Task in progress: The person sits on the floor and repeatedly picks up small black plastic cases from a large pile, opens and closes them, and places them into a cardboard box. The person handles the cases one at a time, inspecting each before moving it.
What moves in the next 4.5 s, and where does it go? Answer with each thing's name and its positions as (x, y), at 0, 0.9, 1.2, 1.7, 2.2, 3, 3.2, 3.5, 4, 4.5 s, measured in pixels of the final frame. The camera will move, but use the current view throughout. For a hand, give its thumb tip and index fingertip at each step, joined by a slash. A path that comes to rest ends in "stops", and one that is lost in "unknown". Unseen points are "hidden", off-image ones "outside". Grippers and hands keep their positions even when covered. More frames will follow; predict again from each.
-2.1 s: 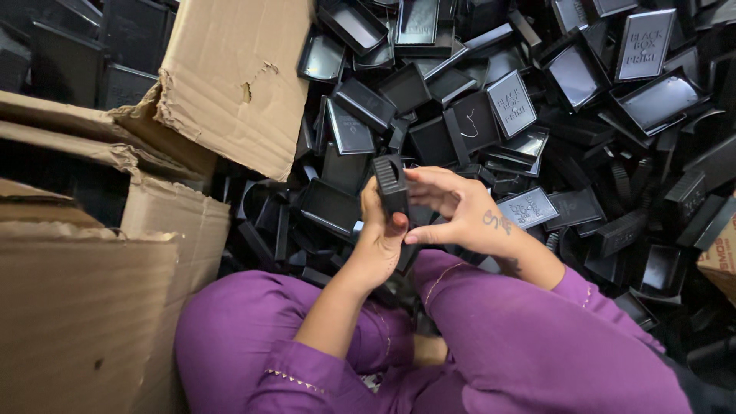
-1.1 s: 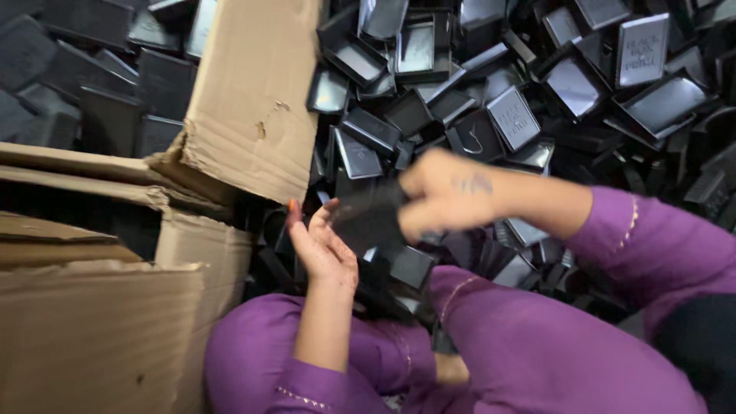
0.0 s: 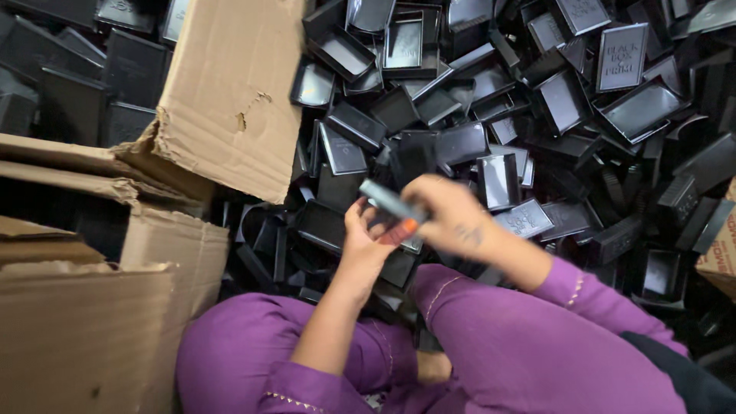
black plastic case tray: (391, 204) (349, 221) (348, 226) (369, 228) (380, 238) (382, 243) (385, 243) (383, 242) (376, 225) (355, 219)
black plastic case lid: hidden (412, 181) (367, 220) (388, 222) (393, 234) (399, 239) (401, 241) (400, 239) (382, 225) (355, 218)
left hand: (400, 223)/(368, 200) (359, 213)/(338, 190) (327, 198)/(359, 191) (346, 201)/(388, 201) (356, 205)/(389, 206) (355, 207)/(402, 204) (362, 206)/(391, 193) (360, 206)/(386, 189) (386, 243)/(386, 209) (374, 226)/(363, 203)
right hand: (415, 224)/(414, 196) (417, 190)/(418, 174) (388, 276)/(397, 242) (393, 278)/(418, 248) (396, 283)/(407, 246) (401, 282)/(382, 196) (406, 278)/(384, 195) (406, 274)/(383, 196) (425, 244)/(437, 154) (525, 211)/(538, 185)

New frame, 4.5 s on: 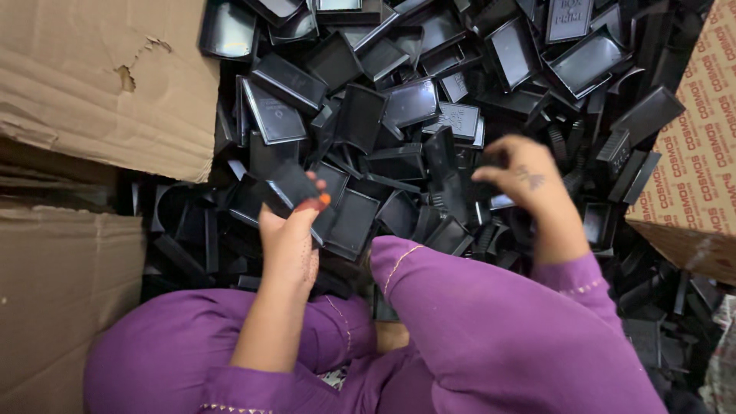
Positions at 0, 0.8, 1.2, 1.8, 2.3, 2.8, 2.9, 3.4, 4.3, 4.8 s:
black plastic case tray: (293, 195) (305, 211) (319, 193) (317, 193) (321, 191) (350, 220) (356, 251) hidden hidden hidden
black plastic case lid: (298, 192) (310, 208) (325, 189) (322, 189) (327, 189) (355, 217) (360, 247) hidden hidden hidden
black plastic case: hidden (438, 147) (373, 169) (343, 176) (346, 179) (364, 210) (364, 242) hidden hidden hidden
black ribbed plastic case tray: hidden hidden hidden hidden hidden hidden hidden hidden (420, 147) (329, 220)
left hand: (320, 199)/(305, 174) (295, 185)/(323, 179) (349, 198)/(338, 172) (350, 198)/(326, 168) (366, 217)/(323, 168) (348, 217)/(299, 153) (274, 196)/(270, 159) (206, 193)/(223, 177) (353, 209)/(337, 179) (318, 206)/(337, 180)
right hand: (476, 173)/(488, 146) (444, 162)/(449, 114) (393, 161)/(383, 122) (367, 220)/(362, 163) (369, 233)/(358, 171) (377, 246)/(351, 212) (385, 269)/(362, 235) (456, 15)/outside (423, 197)/(424, 155) (350, 250)/(328, 228)

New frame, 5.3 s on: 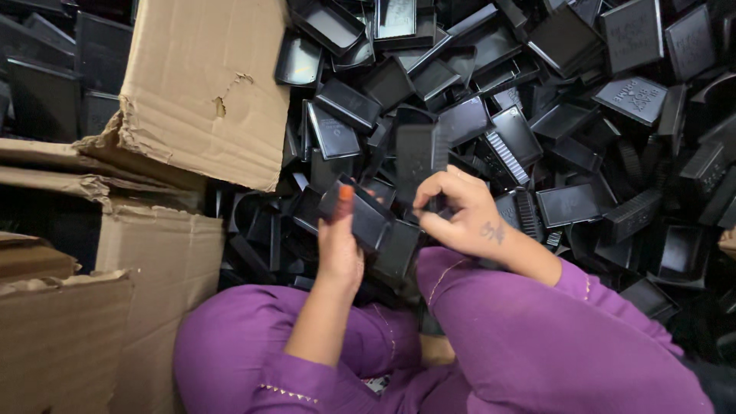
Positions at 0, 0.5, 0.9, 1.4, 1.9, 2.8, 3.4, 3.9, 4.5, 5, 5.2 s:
black ribbed plastic case tray: (358, 214) (351, 210) (362, 215) (374, 228) (376, 229) (348, 223) (354, 222) (354, 201) (371, 205) (381, 214) (383, 217)
black plastic case: hidden hidden (377, 157) (393, 209) (398, 214) hidden hidden hidden hidden hidden hidden
black plastic case lid: hidden hidden hidden hidden hidden hidden (377, 172) (374, 199) (382, 204) (395, 212) (398, 214)
left hand: (343, 194)/(352, 183) (322, 190)/(355, 187) (345, 191)/(364, 189) (379, 205)/(397, 197) (393, 211)/(393, 198) (326, 198)/(335, 195) (327, 200)/(342, 188) (367, 216)/(346, 179) (413, 233)/(363, 174) (426, 256)/(377, 180) (423, 266)/(380, 182)
right hand: (422, 219)/(412, 205) (408, 150)/(400, 99) (423, 169)/(410, 146) (414, 259)/(399, 180) (420, 263)/(392, 162) (427, 71)/(424, 49) (392, 161)/(385, 141) (382, 250)/(368, 192) (397, 251)/(377, 198) (402, 260)/(375, 201) (405, 263)/(376, 204)

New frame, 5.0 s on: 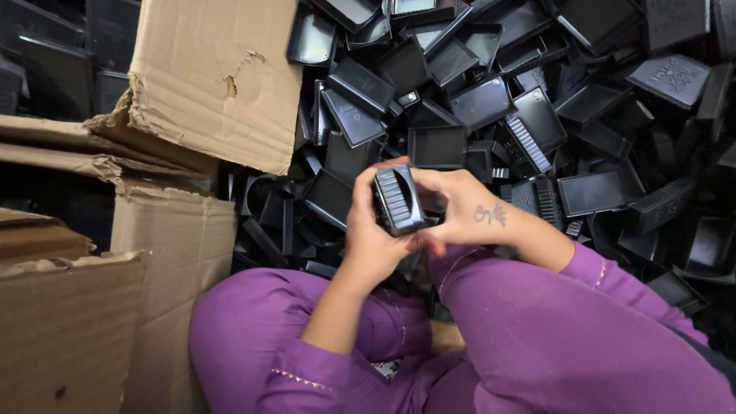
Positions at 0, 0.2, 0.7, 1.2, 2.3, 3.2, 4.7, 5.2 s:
black plastic case lid: (409, 198) (412, 200) (411, 199) (398, 188) hidden hidden hidden hidden
black ribbed plastic case tray: hidden hidden hidden hidden hidden (383, 197) (395, 195) (374, 111)
black plastic case lid: hidden hidden hidden hidden hidden (439, 172) (395, 206) (380, 105)
left hand: (440, 244)/(391, 164) (437, 254)/(395, 166) (429, 250)/(394, 163) (413, 201)/(393, 176) (396, 243)/(374, 224) (393, 203)/(365, 175) (400, 203)/(370, 182) (364, 179)/(332, 166)
right hand: (415, 247)/(388, 186) (418, 250)/(390, 189) (421, 250)/(395, 189) (424, 214)/(400, 157) (447, 116)/(460, 76) (442, 184)/(445, 165) (416, 226)/(417, 201) (471, 144)/(439, 109)

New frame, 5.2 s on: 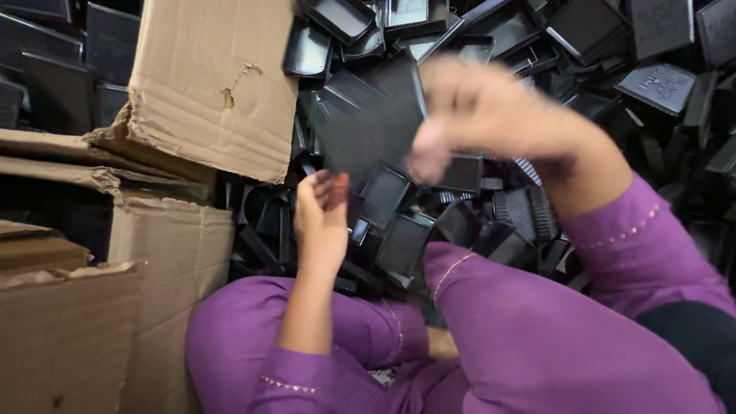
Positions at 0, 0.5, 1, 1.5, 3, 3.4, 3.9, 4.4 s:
black ribbed plastic case tray: hidden (346, 187) (408, 232) (358, 219) (400, 198) (317, 7) hidden hidden
black plastic case lid: (458, 171) (453, 172) (412, 198) (367, 214) (402, 191) outside hidden hidden
black ribbed plastic case tray: hidden hidden hidden hidden hidden hidden (517, 149) (368, 209)
left hand: (360, 187)/(328, 174) (368, 211)/(363, 200) (357, 190)/(367, 192) (329, 191)/(338, 186) (381, 193)/(365, 173) (298, 184)/(305, 184) (362, 191)/(356, 184) (375, 195)/(342, 178)
right hand: (462, 151)/(432, 118) (464, 177)/(469, 152) (434, 180)/(417, 174) (392, 254)/(373, 216) (422, 198)/(425, 198) (494, 72)/(451, 68) (515, 174)/(524, 146) (400, 262)/(376, 209)

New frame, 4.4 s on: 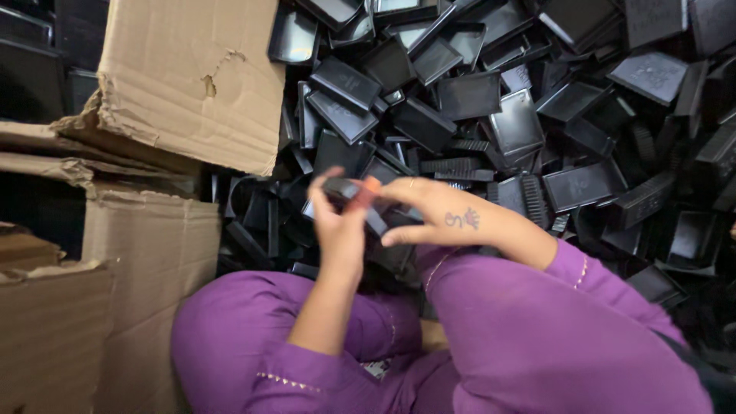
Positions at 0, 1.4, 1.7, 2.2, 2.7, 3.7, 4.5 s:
black ribbed plastic case tray: (359, 201) (368, 224) (351, 215) (273, 232) (198, 258) (197, 258) (304, 230)
black plastic case lid: hidden (386, 216) (381, 218) (283, 230) (210, 255) (208, 255) (311, 226)
left hand: (366, 186)/(332, 170) (356, 212)/(367, 184) (372, 239)/(341, 191) (297, 241)/(251, 201) (251, 259)/(161, 225) (236, 258)/(169, 220) (282, 196)/(301, 177)
right hand: (391, 255)/(367, 201) (392, 224)/(395, 169) (387, 262)/(370, 195) (377, 285)/(340, 232) (350, 276)/(342, 263) (388, 296)/(331, 310) (421, 184)/(393, 114)

